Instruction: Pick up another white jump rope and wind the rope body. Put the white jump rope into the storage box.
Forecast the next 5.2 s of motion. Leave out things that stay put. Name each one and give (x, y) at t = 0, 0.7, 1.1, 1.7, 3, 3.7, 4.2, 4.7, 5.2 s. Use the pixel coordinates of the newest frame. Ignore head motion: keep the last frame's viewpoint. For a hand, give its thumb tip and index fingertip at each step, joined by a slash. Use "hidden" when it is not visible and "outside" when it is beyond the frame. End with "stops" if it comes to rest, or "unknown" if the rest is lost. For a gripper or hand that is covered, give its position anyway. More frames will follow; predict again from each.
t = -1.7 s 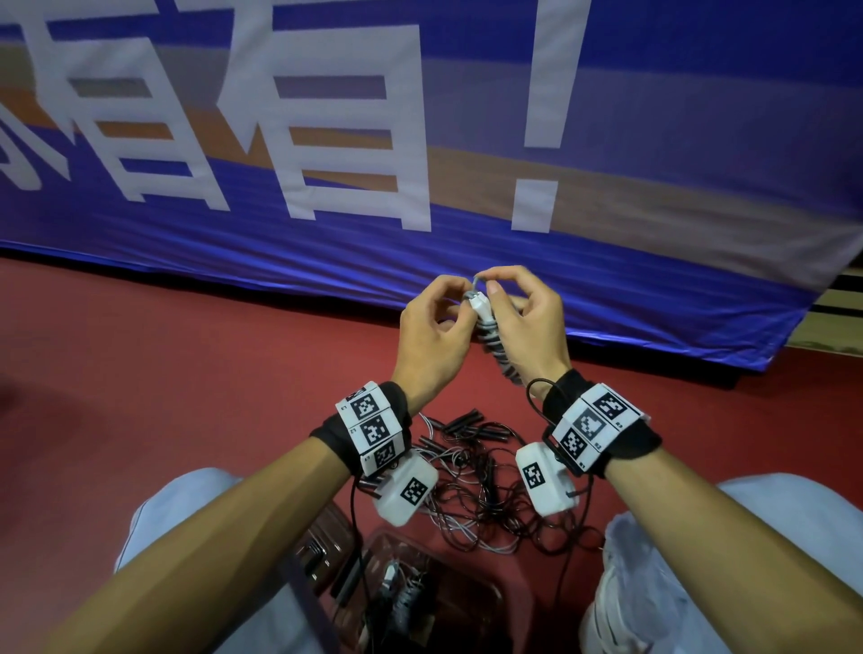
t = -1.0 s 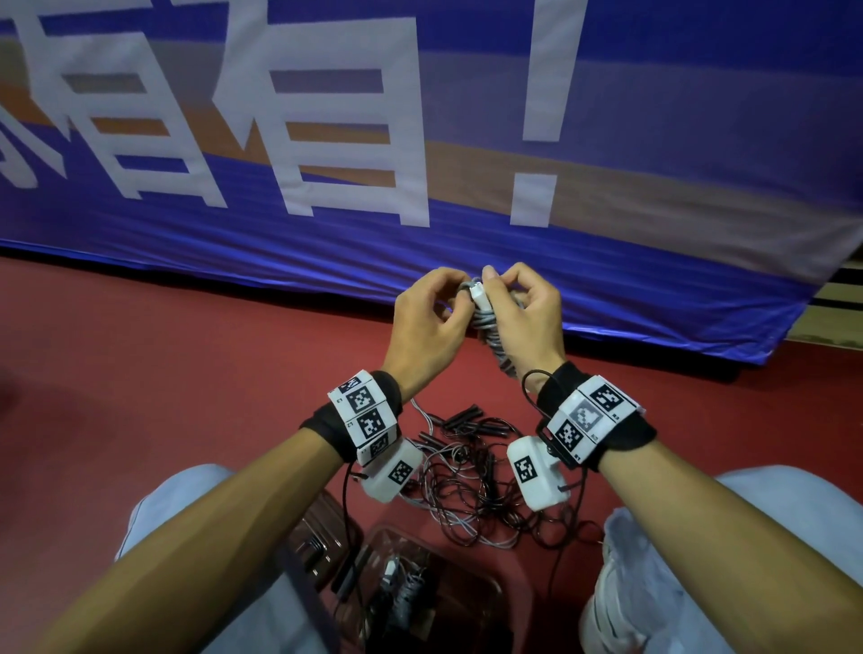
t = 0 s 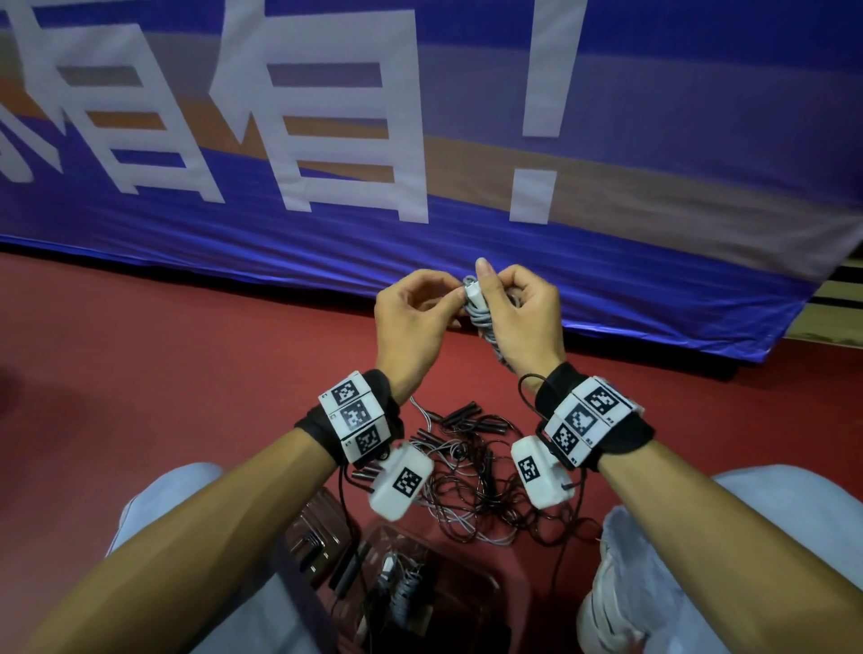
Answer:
white-handled jump rope with coiled grey cord: (484, 318) (487, 321) (490, 326) (495, 341) (466, 366) (439, 402) (410, 555) (417, 617) (419, 620)
left hand: (465, 290)/(457, 289) (463, 295)/(470, 300) (475, 290)/(473, 302) (457, 287)/(469, 296) (462, 351)/(432, 366) (434, 389)/(408, 391) (394, 522)/(393, 536) (406, 579)/(409, 569) (405, 622)/(402, 621)
right hand: (483, 263)/(488, 295) (488, 267)/(480, 299) (495, 267)/(480, 305) (471, 270)/(457, 287) (450, 363)/(463, 358) (414, 408)/(430, 403) (406, 559)/(414, 528) (407, 606)/(426, 591) unknown

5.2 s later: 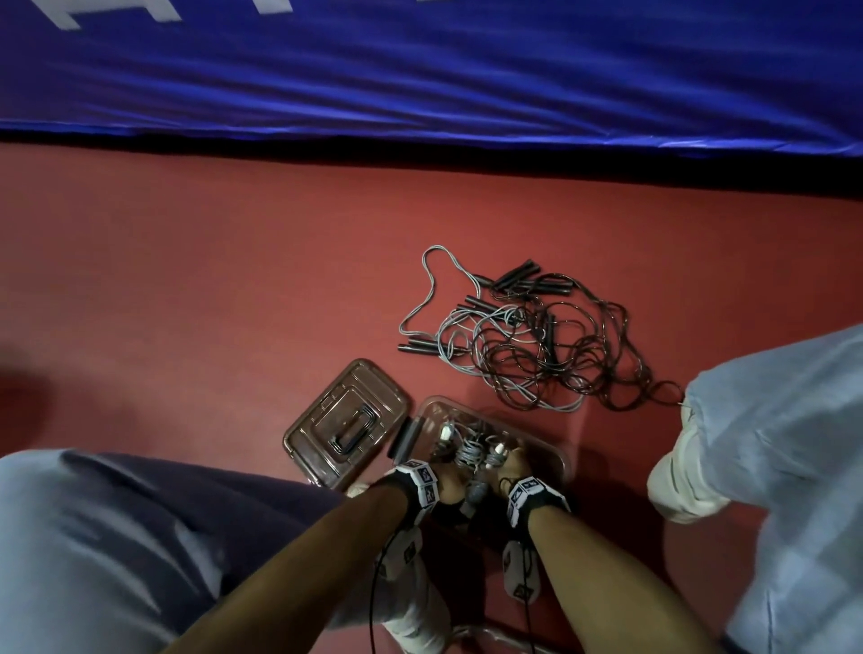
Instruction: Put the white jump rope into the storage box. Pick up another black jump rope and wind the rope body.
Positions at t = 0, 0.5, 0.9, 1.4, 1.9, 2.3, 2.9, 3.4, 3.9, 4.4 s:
black-handled jump rope with grey cord: (419, 347) (419, 347) (419, 347) (412, 358) (411, 345) (411, 227) outside outside outside (603, 17)
left hand: (468, 490)/(464, 485) (445, 437)/(446, 442) (381, 395)/(381, 403) (381, 399)/(381, 404) (373, 402)/(375, 406) (400, 323)/(371, 300) (546, 116)/(518, 144) (657, 43)/(583, 120) (674, 101)/(647, 133) outside/(487, 76)

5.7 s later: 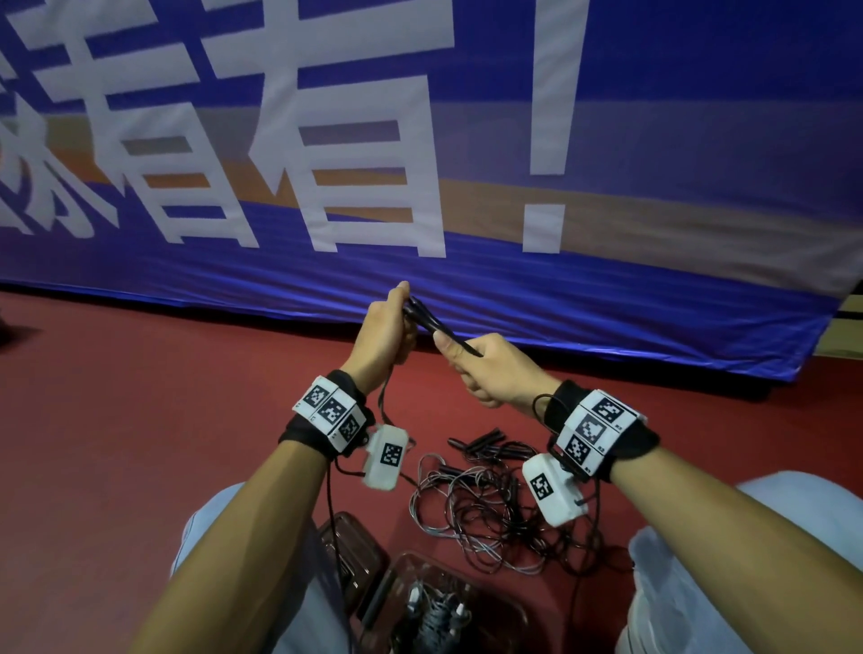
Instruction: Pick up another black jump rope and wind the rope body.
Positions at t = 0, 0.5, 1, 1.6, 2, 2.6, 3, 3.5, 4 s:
black-handled jump rope with grey cord: (442, 330) (443, 325) (486, 290) (501, 297) (456, 339) (453, 353) (461, 360) (437, 365) (464, 384)
left hand: (405, 283)/(398, 322) (402, 271)/(398, 313) (454, 307)/(471, 350) (474, 332)/(495, 347) (432, 338)/(446, 313) (437, 333)/(416, 351) (429, 365)/(423, 366) (415, 371)/(407, 372) (437, 378)/(428, 380)
right hand: (435, 333)/(470, 367) (431, 342)/(460, 365) (472, 290)/(454, 319) (486, 288)/(470, 327) (437, 354)/(453, 367) (460, 309)/(463, 374) (505, 306)/(489, 379) (446, 344)/(448, 392) (459, 357)/(506, 371)

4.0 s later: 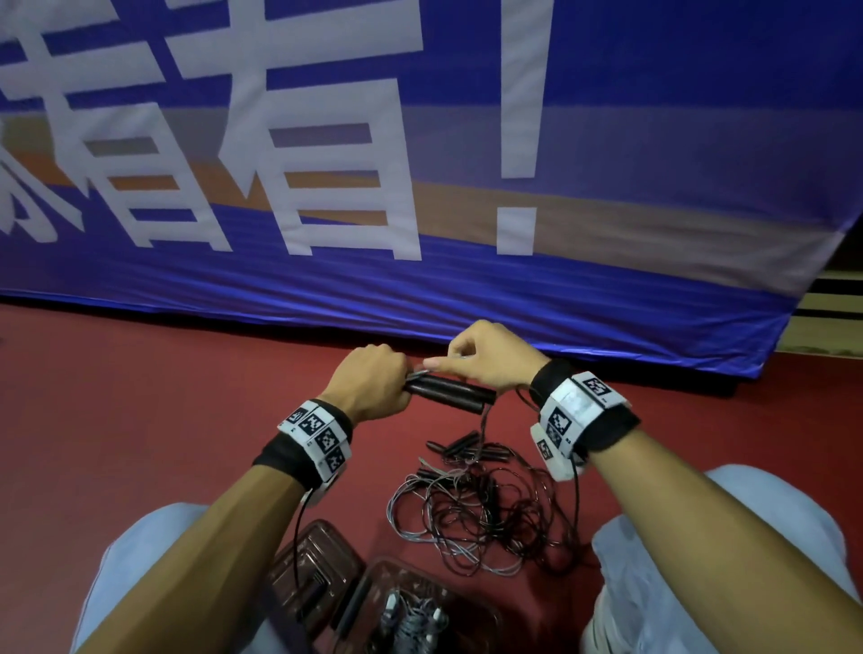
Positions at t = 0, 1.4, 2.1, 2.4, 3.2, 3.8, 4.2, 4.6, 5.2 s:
black-handled jump rope with grey cord: (431, 387) (456, 380) (431, 417) (460, 430) (440, 313) (450, 334) (472, 377) (460, 371) (453, 365)
left hand: (405, 381)/(397, 384) (438, 380)/(426, 382) (423, 416)/(415, 423) (460, 436)/(419, 445) (415, 331)/(400, 343) (427, 357)/(420, 368) (469, 384)/(440, 382) (448, 360)/(425, 354) (432, 351)/(415, 343)
right hand: (424, 360)/(472, 373) (452, 396)/(495, 393) (412, 420)/(436, 435) (442, 394)/(476, 388) (432, 321)/(454, 356) (426, 353)/(449, 367) (448, 360)/(503, 356) (443, 348)/(475, 383) (442, 333)/(452, 379)

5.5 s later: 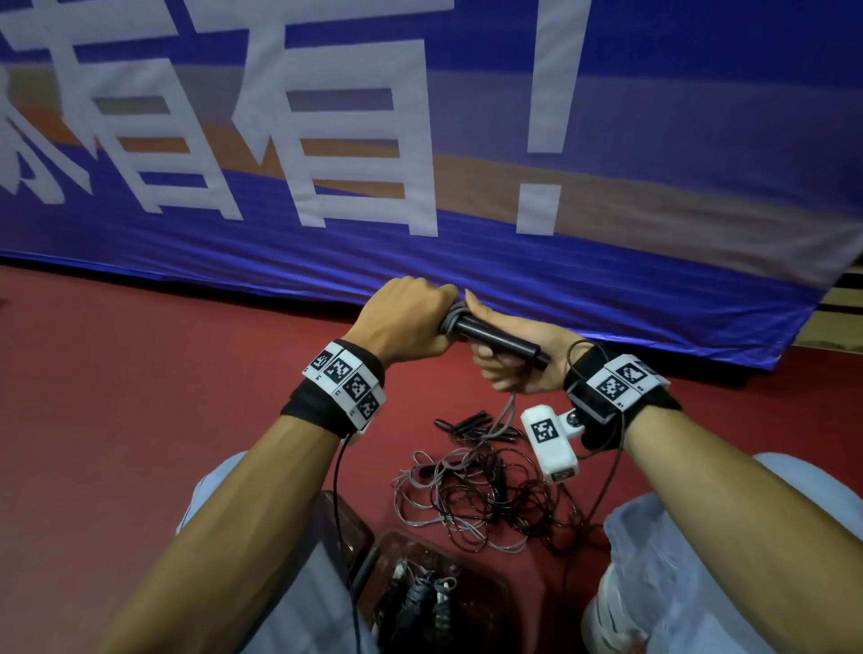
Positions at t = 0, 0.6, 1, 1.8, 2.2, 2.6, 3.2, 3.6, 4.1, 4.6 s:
black-handled jump rope with grey cord: (475, 328) (468, 297) (471, 300) (466, 359) (481, 372) (477, 369) (480, 380) (479, 357) (448, 311) (448, 337)
left hand: (451, 321)/(437, 313) (450, 312)/(433, 324) (451, 315)/(436, 323) (474, 371)/(444, 364) (490, 391)/(442, 370) (465, 366)/(438, 356) (466, 364)/(444, 353) (459, 344)/(437, 334) (446, 325)/(410, 336) (438, 357)/(419, 356)
right hand: (470, 296)/(486, 353) (463, 307)/(464, 337) (470, 326)/(481, 343) (465, 365)/(500, 363) (460, 381)/(512, 350) (454, 371)/(483, 367) (459, 355)/(476, 394) (471, 324)/(472, 371) (447, 311)/(454, 357) (445, 354)/(432, 380)

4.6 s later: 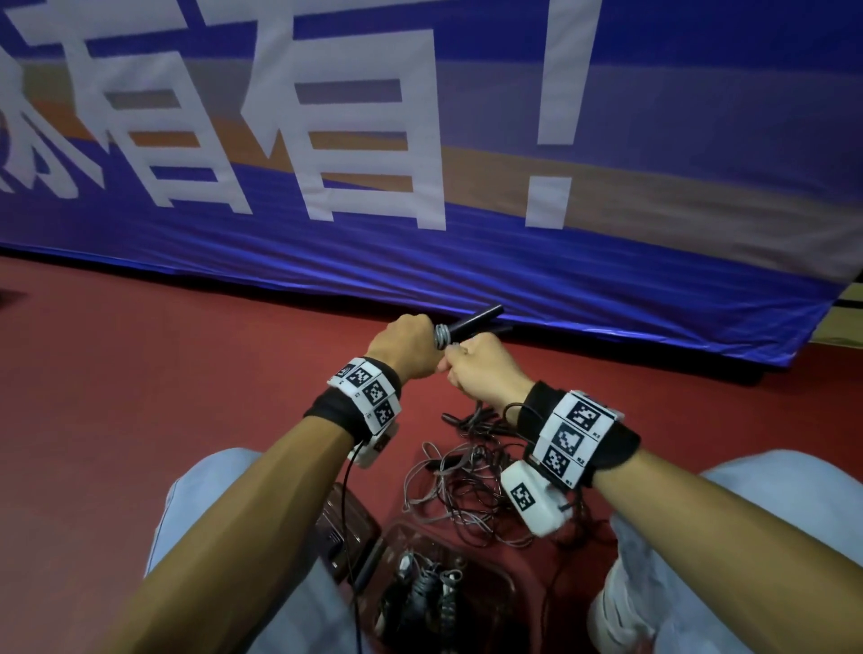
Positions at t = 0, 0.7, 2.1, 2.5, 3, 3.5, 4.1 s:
black-handled jump rope with grey cord: (456, 330) (470, 376) (466, 344) (457, 303) (460, 315) (451, 352) (445, 375)
left hand: (445, 350)/(426, 349) (463, 390)/(430, 372) (454, 324)/(432, 327) (439, 313)/(423, 324) (440, 329)/(424, 333) (429, 355)/(419, 349) (429, 366)/(412, 354)
right hand: (453, 347)/(439, 373) (459, 370)/(504, 359) (461, 307)/(461, 365) (465, 281)/(468, 348) (456, 335)/(453, 367) (448, 357)/(476, 357) (433, 382)/(446, 375)

